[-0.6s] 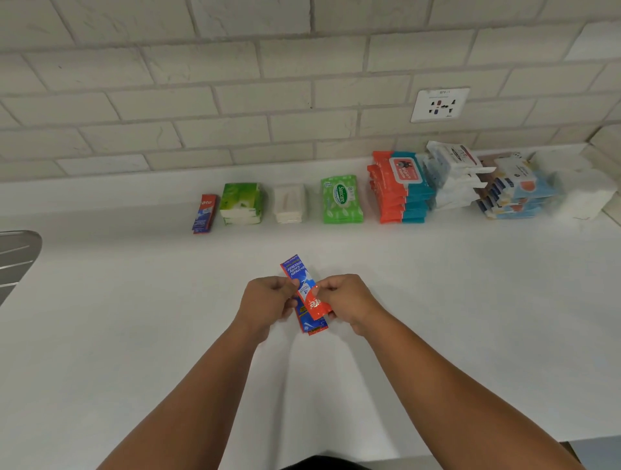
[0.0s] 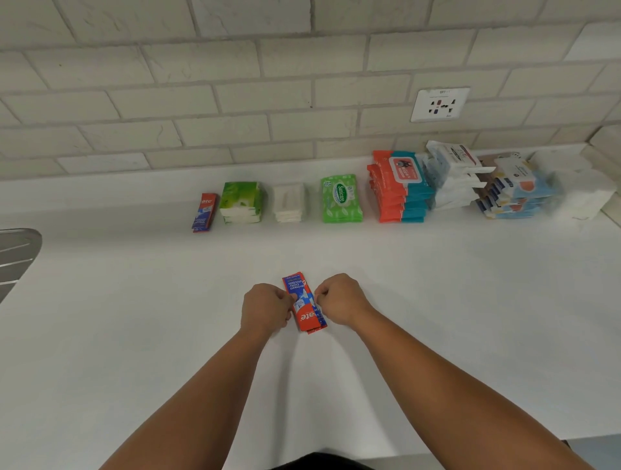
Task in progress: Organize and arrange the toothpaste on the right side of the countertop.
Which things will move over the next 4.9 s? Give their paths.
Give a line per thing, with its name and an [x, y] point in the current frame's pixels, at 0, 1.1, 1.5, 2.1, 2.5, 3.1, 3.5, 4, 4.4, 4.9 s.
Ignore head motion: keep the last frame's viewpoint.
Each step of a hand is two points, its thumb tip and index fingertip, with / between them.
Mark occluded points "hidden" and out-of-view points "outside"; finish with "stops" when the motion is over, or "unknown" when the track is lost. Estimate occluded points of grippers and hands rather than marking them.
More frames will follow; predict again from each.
red and blue toothpaste sachet stack: [305, 302] [305, 302] [305, 301] [273, 293] [206, 283] [174, 243] [182, 225] [188, 215] stops
left hand: [294, 290]/[287, 302] [321, 333]/[303, 293] [319, 331]/[307, 304] [285, 319]/[274, 294] [212, 306]/[208, 284] [174, 262]/[178, 246] [181, 243]/[186, 226] [187, 232]/[189, 213] stops
right hand: [312, 296]/[319, 295] [322, 298]/[318, 279] [319, 313]/[311, 290] [293, 311]/[281, 287] [224, 301]/[216, 278] [187, 261]/[190, 244] [196, 240]/[204, 220] [197, 232]/[203, 216] stops

